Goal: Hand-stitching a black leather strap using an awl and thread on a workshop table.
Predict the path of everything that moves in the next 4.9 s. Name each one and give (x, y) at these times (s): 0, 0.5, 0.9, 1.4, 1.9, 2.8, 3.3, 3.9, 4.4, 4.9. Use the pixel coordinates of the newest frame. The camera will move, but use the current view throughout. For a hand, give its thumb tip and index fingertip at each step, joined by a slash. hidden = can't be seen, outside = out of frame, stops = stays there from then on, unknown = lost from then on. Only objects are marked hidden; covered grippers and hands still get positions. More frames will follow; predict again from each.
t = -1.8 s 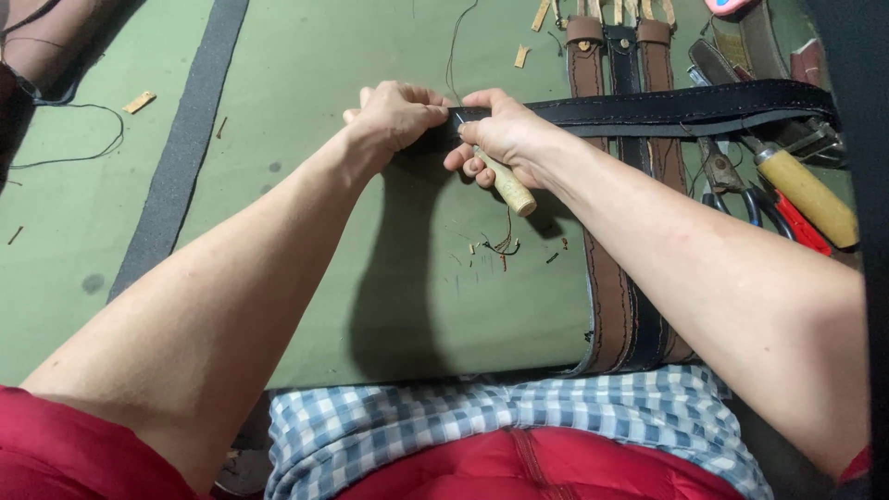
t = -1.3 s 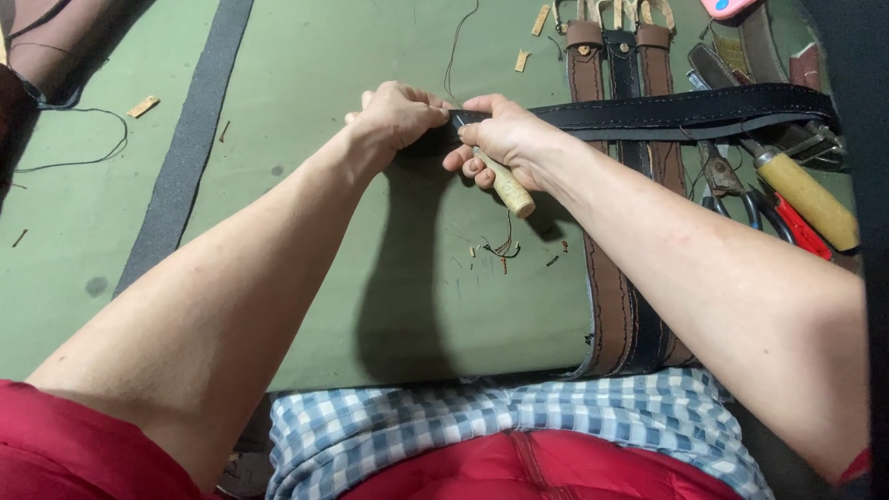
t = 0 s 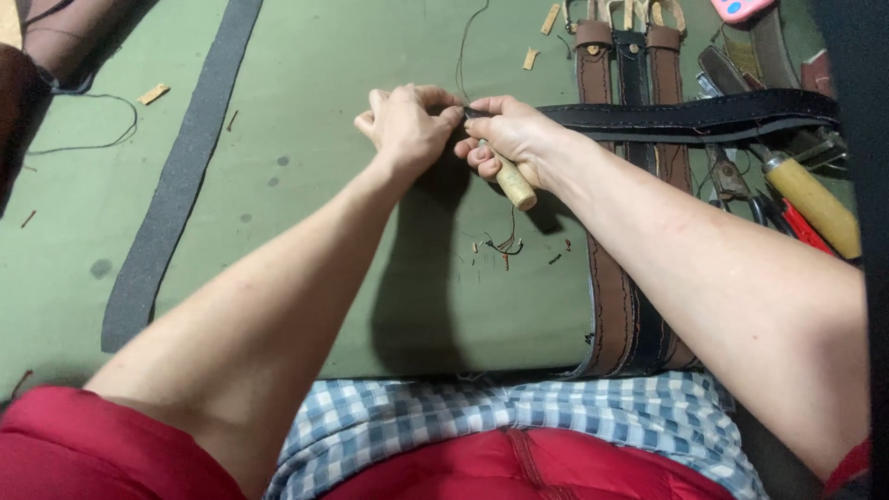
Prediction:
wooden-handled awl: (501, 168) (504, 170) (504, 174) (503, 168) (498, 170) (491, 155) (488, 151) (502, 163) (501, 169) (501, 173)
brown stitching thread: (461, 61) (461, 61) (461, 61) (461, 61) (461, 61) (461, 61) (461, 61) (475, 56) stops
left hand: (457, 107)/(463, 110) (456, 110)/(457, 119) (457, 121)/(456, 120) (460, 119)/(456, 119) (457, 118)/(455, 117) (458, 120)/(457, 117) (454, 119)/(456, 117) (438, 96)/(453, 97) (461, 104)/(453, 111) (455, 103)/(445, 114)
right hand: (473, 127)/(473, 111) (469, 124)/(474, 111) (468, 120)/(475, 115) (466, 106)/(473, 114) (475, 129)/(495, 105) (475, 154)/(485, 107) (468, 141)/(484, 98) (483, 148)/(494, 105) stops

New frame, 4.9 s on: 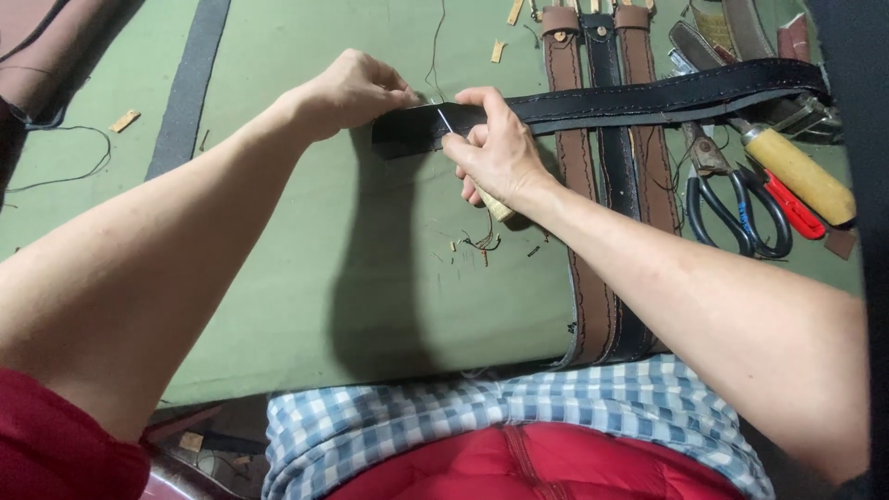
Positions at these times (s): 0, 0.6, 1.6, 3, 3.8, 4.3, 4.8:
wooden-handled awl: (469, 167) (470, 157) (468, 158) (466, 149) (460, 158) (472, 151) (462, 139)
left hand: (419, 100)/(411, 112) (435, 89)/(432, 92) (417, 90)/(402, 91) (430, 105)/(429, 104) (420, 109)/(416, 130) (424, 101)/(424, 117) (427, 105)/(428, 107)
right hand: (454, 140)/(458, 103) (449, 146)/(459, 106) (445, 144)/(456, 106) (453, 148)/(439, 107) (443, 138)/(439, 84) (451, 114)/(449, 68) (444, 128)/(429, 95)

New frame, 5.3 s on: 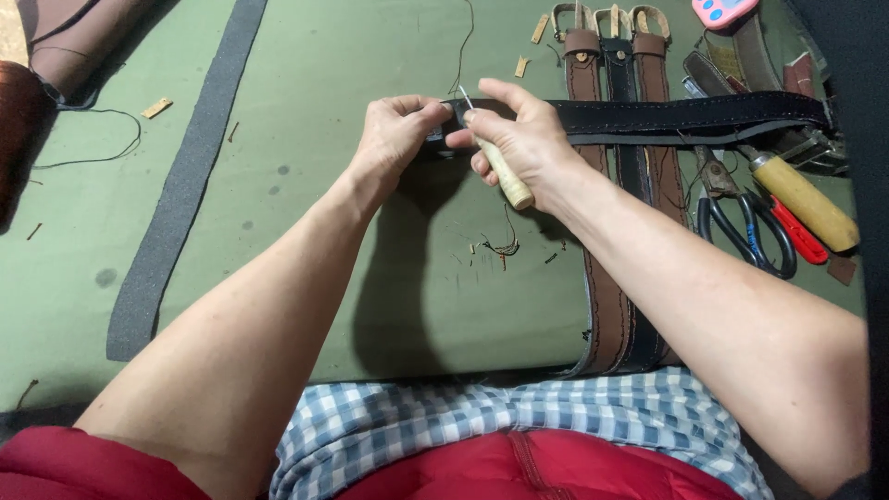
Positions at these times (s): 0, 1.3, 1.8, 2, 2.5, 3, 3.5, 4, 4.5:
wooden-handled awl: (495, 154) (508, 162) (512, 146) (537, 158) (512, 147) (512, 150) (503, 144) (507, 131) (497, 124)
right hand: (467, 114)/(475, 92) (478, 136)/(489, 91) (487, 158)/(487, 127) (497, 143)/(497, 137) (461, 114)/(471, 120) (468, 118)/(475, 117) (458, 113)/(466, 113) (468, 97)/(468, 98) (447, 102)/(452, 111)

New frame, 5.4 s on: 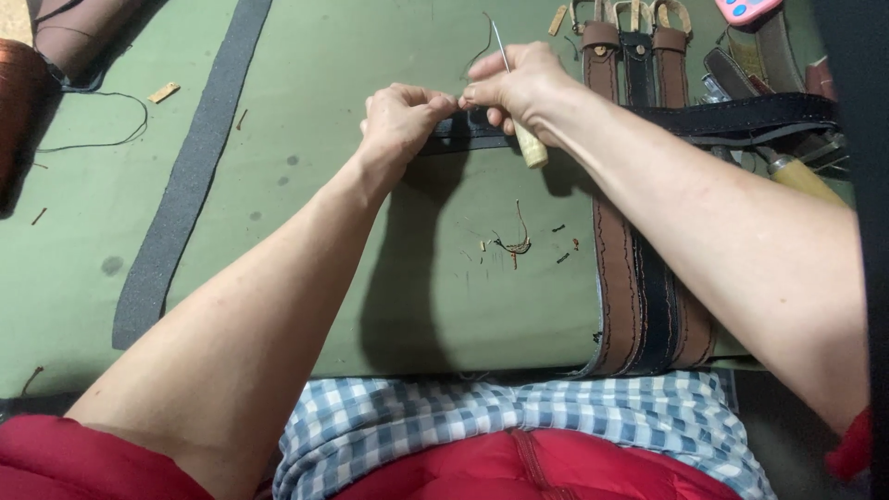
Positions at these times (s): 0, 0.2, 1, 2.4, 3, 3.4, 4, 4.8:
wooden-handled awl: (518, 111) (516, 118) (485, 99) (513, 138) (537, 138) (539, 138) (540, 138) (544, 144)
brown stitching thread: (475, 58) (470, 63) (470, 62) (476, 73) (440, 95) (379, 129) (392, 134) (369, 149)
left hand: (455, 97)/(454, 111) (453, 95)/(454, 110) (448, 101)/(456, 110) (445, 100)/(436, 111) (419, 73)/(421, 80) (294, 87)/(300, 75) (369, 130)/(370, 140) (467, 84)/(458, 101)
right hand: (465, 95)/(472, 83) (462, 98)/(472, 96) (460, 111)/(463, 111) (480, 96)/(479, 100) (495, 122)/(500, 110) (500, 121)/(502, 113) (506, 119)/(505, 112) (513, 117)/(508, 112)

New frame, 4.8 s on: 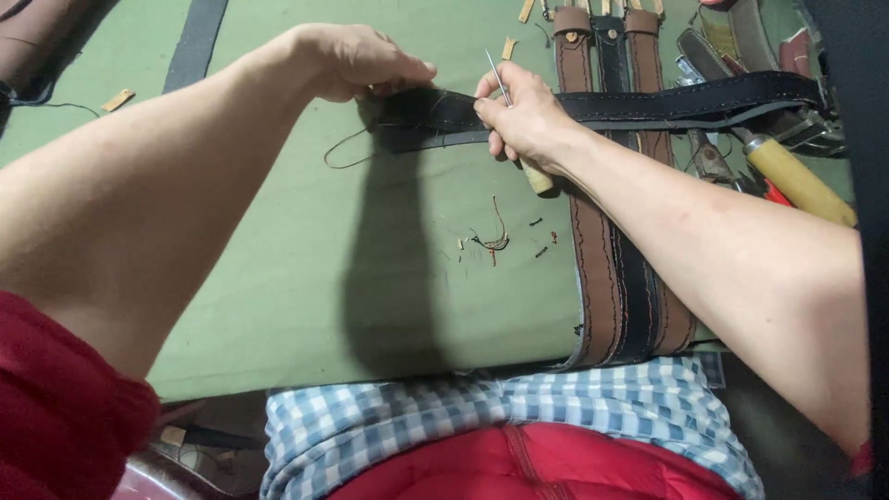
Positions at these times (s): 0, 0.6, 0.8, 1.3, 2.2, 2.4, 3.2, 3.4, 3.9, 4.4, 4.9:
wooden-handled awl: (517, 133) (516, 133) (516, 132) (514, 131) (511, 129) (512, 129) (512, 127) (512, 127) (513, 128) (510, 125) (472, 101)
brown stitching thread: (338, 147) (337, 150) (335, 148) (333, 151) (331, 159) (332, 159) (376, 107) (299, 121) (383, 111) (312, 117) (291, 134)
left hand: (435, 74)/(428, 93) (429, 112)/(417, 111) (417, 106)/(412, 108) (435, 101)/(447, 103) (415, 95)/(409, 105) (412, 93)/(405, 106) (411, 104)/(393, 96) (401, 102)/(393, 107) (375, 108)/(372, 111) (258, 103)/(265, 85) (419, 143)/(414, 115)
right hand: (484, 107)/(478, 102) (481, 109)/(478, 103) (483, 110)/(477, 103) (478, 109)/(476, 103) (464, 109)/(471, 108) (466, 109)/(472, 107) (469, 109)/(471, 106) (470, 108)/(472, 105) (472, 109)/(473, 105) (476, 108)/(476, 102) (467, 135)/(464, 100)

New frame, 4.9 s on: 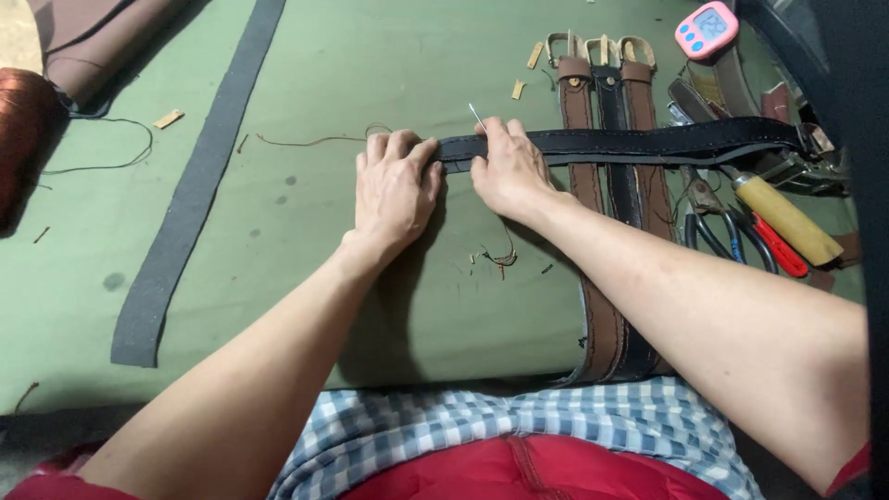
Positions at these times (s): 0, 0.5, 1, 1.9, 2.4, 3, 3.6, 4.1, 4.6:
wooden-handled awl: (488, 133) (536, 156) (538, 162) (540, 164) (539, 161) (541, 159) (488, 179) (498, 181) (524, 162)
black stitched leather belt strap: (636, 144) (642, 147) (647, 147) (648, 146) (648, 144) (654, 140) (615, 137) (622, 141) (634, 138)
left hand: (438, 168)/(435, 144) (443, 168)/(430, 130) (443, 170)/(429, 135) (443, 169)/(430, 138) (444, 168)/(431, 138) (444, 167)/(431, 136) (402, 202)/(387, 172) (414, 201)/(399, 172) (435, 172)/(421, 143)
right hand: (482, 163)/(480, 133) (526, 182)/(526, 154) (527, 182)/(531, 144) (525, 179)/(531, 147) (525, 176)/(531, 146) (526, 177)/(531, 144) (484, 202)/(481, 163) (498, 200)/(495, 162) (518, 180)/(517, 145)

